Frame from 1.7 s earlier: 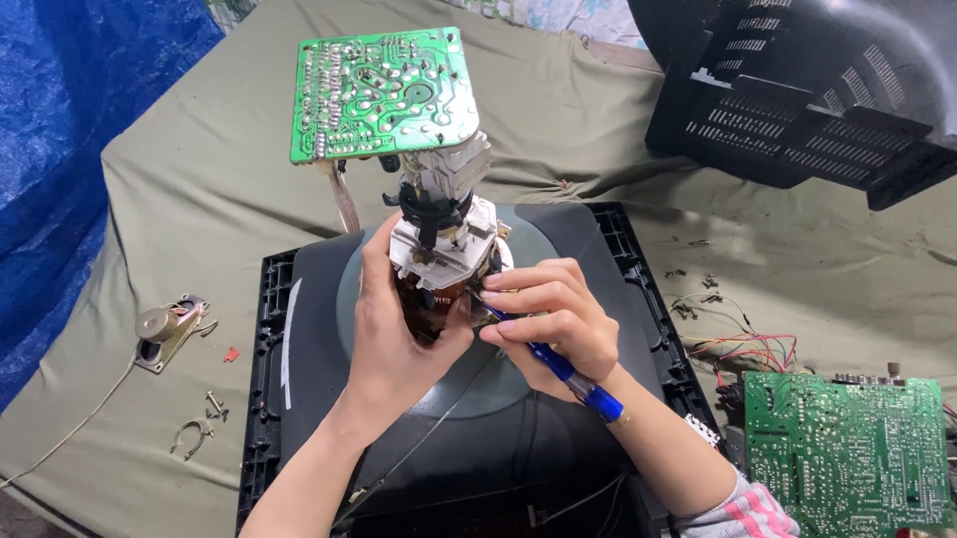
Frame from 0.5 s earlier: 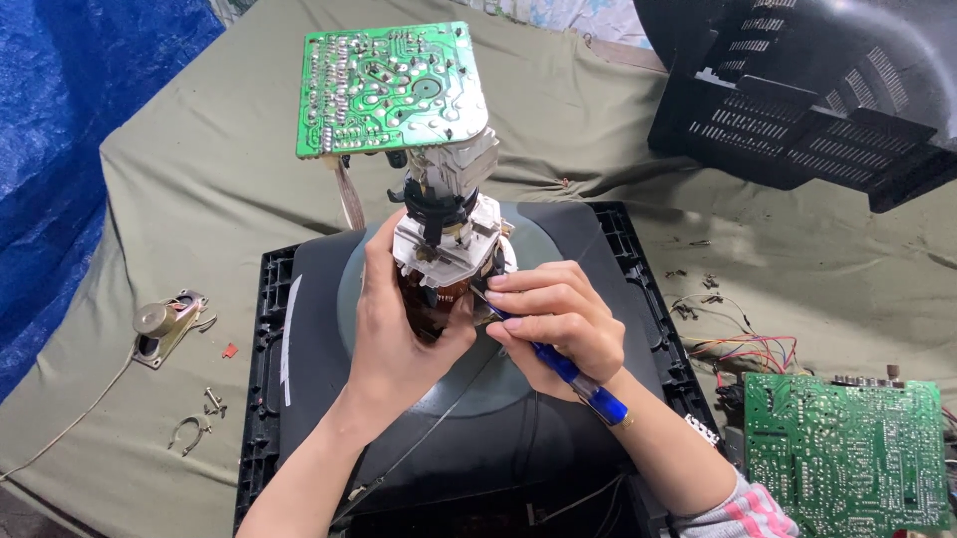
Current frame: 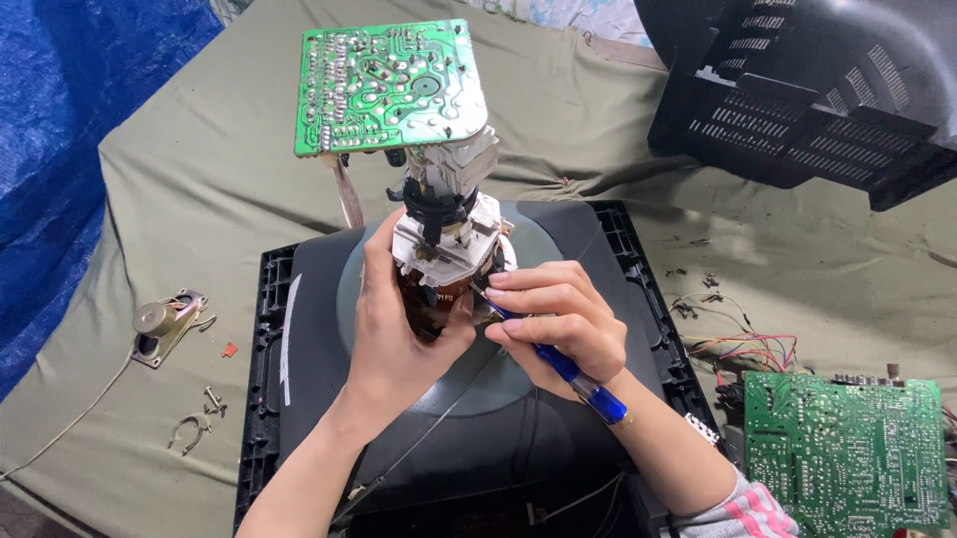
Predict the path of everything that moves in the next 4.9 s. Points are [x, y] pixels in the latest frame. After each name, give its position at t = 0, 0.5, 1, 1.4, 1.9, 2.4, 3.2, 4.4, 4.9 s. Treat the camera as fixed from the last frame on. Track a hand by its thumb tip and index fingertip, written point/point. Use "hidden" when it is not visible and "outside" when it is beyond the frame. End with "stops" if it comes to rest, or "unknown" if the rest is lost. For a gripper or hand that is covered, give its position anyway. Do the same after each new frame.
blue tester screwdriver: [552, 357] [556, 356] [553, 356] [553, 356] [551, 354] [551, 350] [568, 389] [504, 359] [509, 352]
right hand: [489, 329]/[500, 330] [494, 326]/[509, 329] [492, 326]/[502, 331] [491, 328]/[502, 331] [484, 330]/[499, 333] [482, 338]/[500, 327] [549, 307]/[524, 306] [481, 273]/[475, 281] [484, 272]/[484, 274]

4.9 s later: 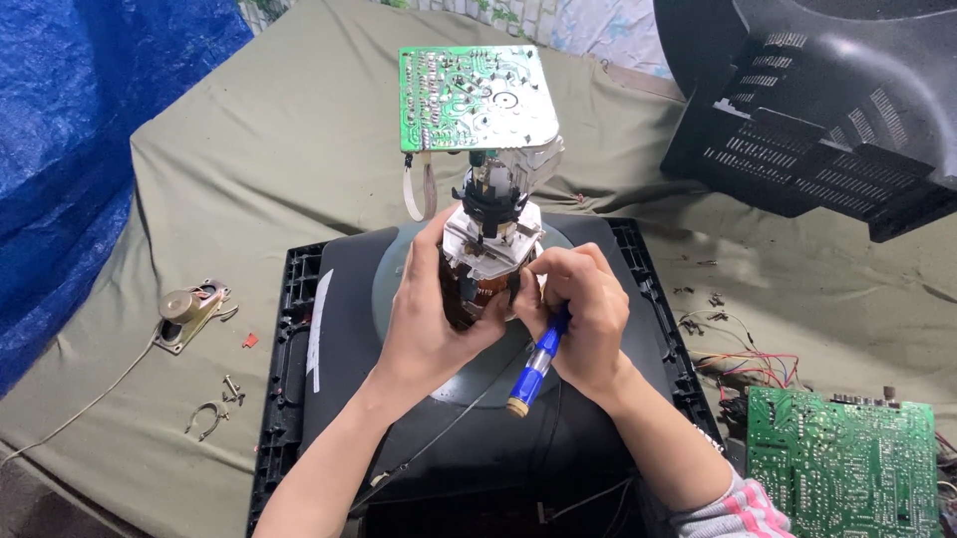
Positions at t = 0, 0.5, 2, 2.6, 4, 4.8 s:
blue tester screwdriver: [547, 344] [658, 354] [600, 308] [608, 301] [600, 333] [518, 386]
left hand: [502, 304]/[455, 206] [506, 304]/[456, 208] [500, 306]/[456, 210] [498, 306]/[455, 207] [474, 295]/[457, 215] [466, 300]/[458, 214]
right hand: [526, 270]/[529, 271] [675, 319]/[644, 272] [527, 289]/[526, 282] [537, 284]/[531, 279] [523, 303]/[522, 308] [473, 313]/[492, 339]

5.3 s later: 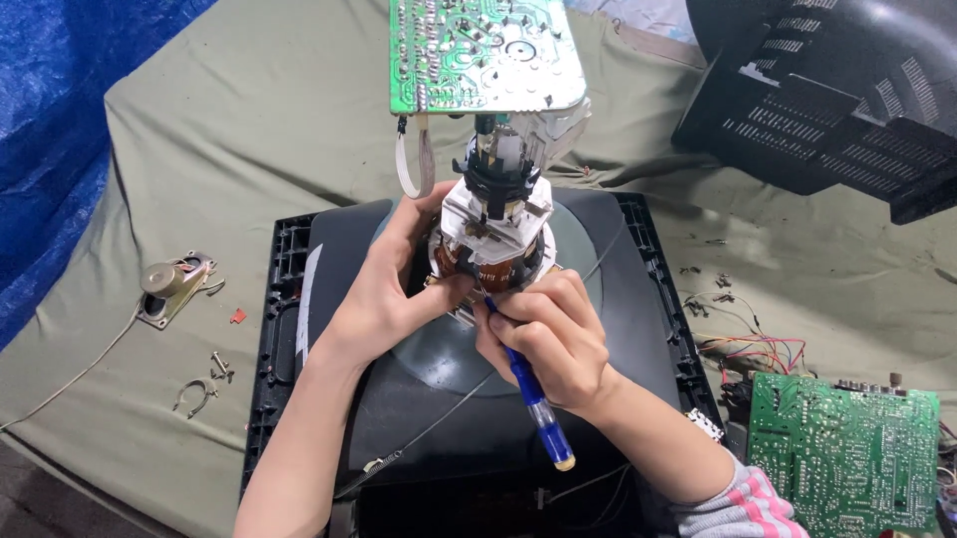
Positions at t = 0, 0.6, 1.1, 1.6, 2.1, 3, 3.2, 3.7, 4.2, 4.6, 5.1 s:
blue tester screwdriver: [526, 380] [537, 381] [560, 374] [578, 364] [564, 369] [545, 375] [543, 374] [543, 374] [564, 370] [566, 376] [565, 385]
left hand: [472, 283]/[465, 186] [486, 296]/[465, 183] [500, 296]/[470, 189] [501, 302]/[470, 191] [487, 292]/[467, 188] [470, 276]/[461, 189] [470, 276]/[461, 189] [471, 275]/[459, 190] [476, 278]/[463, 195] stops
right hand: [482, 299]/[494, 328] [490, 299]/[504, 336] [499, 303]/[523, 329] [504, 296]/[531, 322] [501, 301]/[525, 320] [501, 297]/[516, 336] [502, 294]/[516, 334] [492, 292]/[510, 331] [499, 298]/[526, 325] [510, 298]/[531, 332] [503, 306]/[529, 336]

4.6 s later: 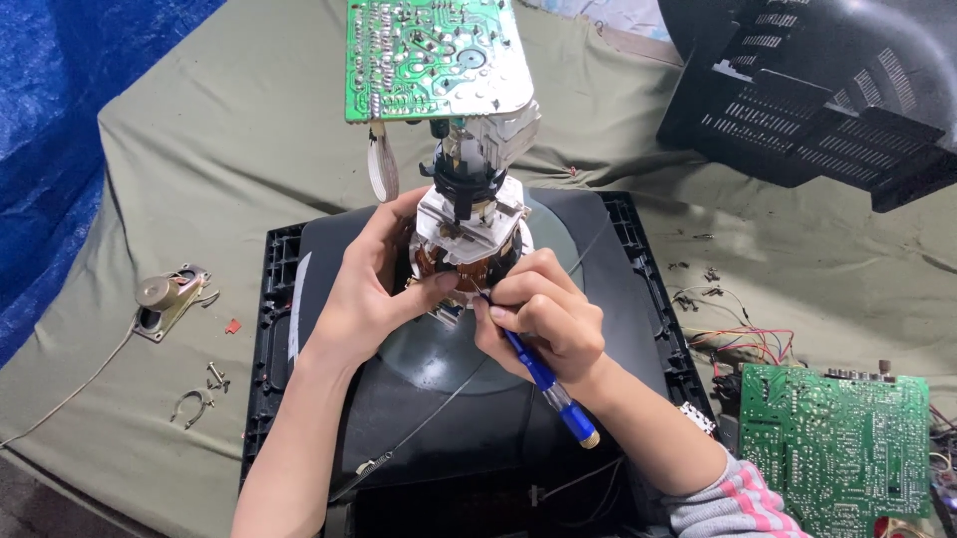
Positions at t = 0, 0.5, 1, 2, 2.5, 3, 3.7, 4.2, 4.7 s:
blue tester screwdriver: [538, 368] [537, 377] [528, 379] [540, 362] [546, 367] [538, 367] [540, 366] [535, 368] [553, 386]
left hand: [458, 281]/[437, 194] [453, 281]/[434, 192] [455, 287]/[436, 192] [454, 286]/[435, 193] [448, 266]/[408, 185] [460, 284]/[457, 271] [455, 280]/[448, 275] [461, 281]/[450, 282] [456, 284]/[443, 286]
right hand: [483, 294]/[504, 327] [475, 303]/[502, 331] [474, 304]/[499, 335] [478, 299]/[504, 328] [487, 300]/[537, 331] [479, 304]/[522, 331] [482, 303]/[524, 331] [481, 302]/[518, 331] [509, 315]/[537, 335]

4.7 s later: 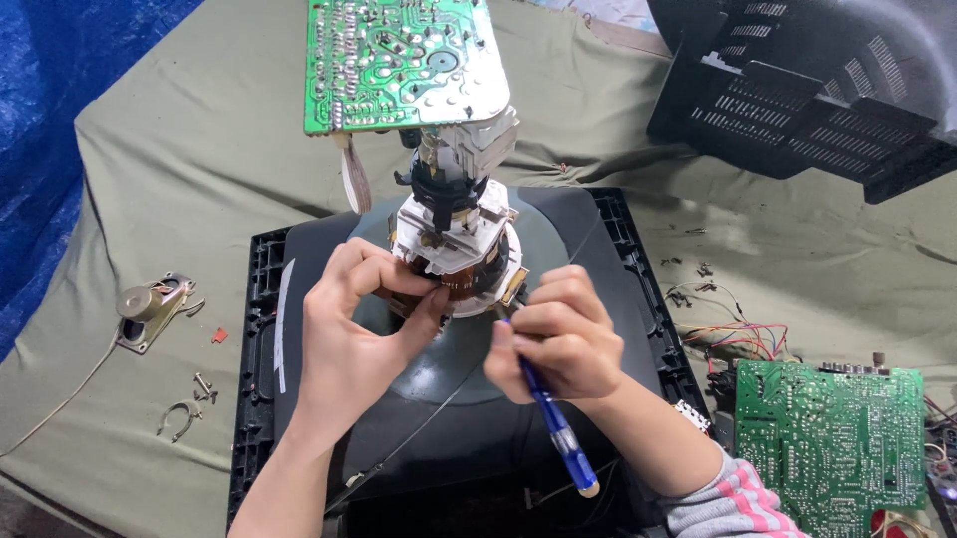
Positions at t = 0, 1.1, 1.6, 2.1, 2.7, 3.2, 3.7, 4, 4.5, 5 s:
blue tester screwdriver: [541, 399] [521, 404] [523, 377] [540, 365] [539, 381] [537, 367] [536, 368] [558, 351] [542, 357] [540, 369]
left hand: [439, 293]/[425, 296] [304, 236]/[368, 207] [341, 344]/[423, 287] [367, 332]/[423, 289] [380, 321]/[430, 290] [376, 310]/[430, 290] [382, 305]/[433, 288] [399, 298]/[432, 290] [406, 293]/[431, 290] [446, 279]/[427, 286]
right hand: [494, 326]/[524, 345] [474, 320]/[488, 349] [477, 299]/[492, 325] [482, 299]/[497, 323] [485, 308]/[506, 333] [486, 293]/[501, 318] [485, 295]/[495, 323] [496, 288]/[511, 312] [486, 300]/[495, 326] [488, 313]/[506, 347]

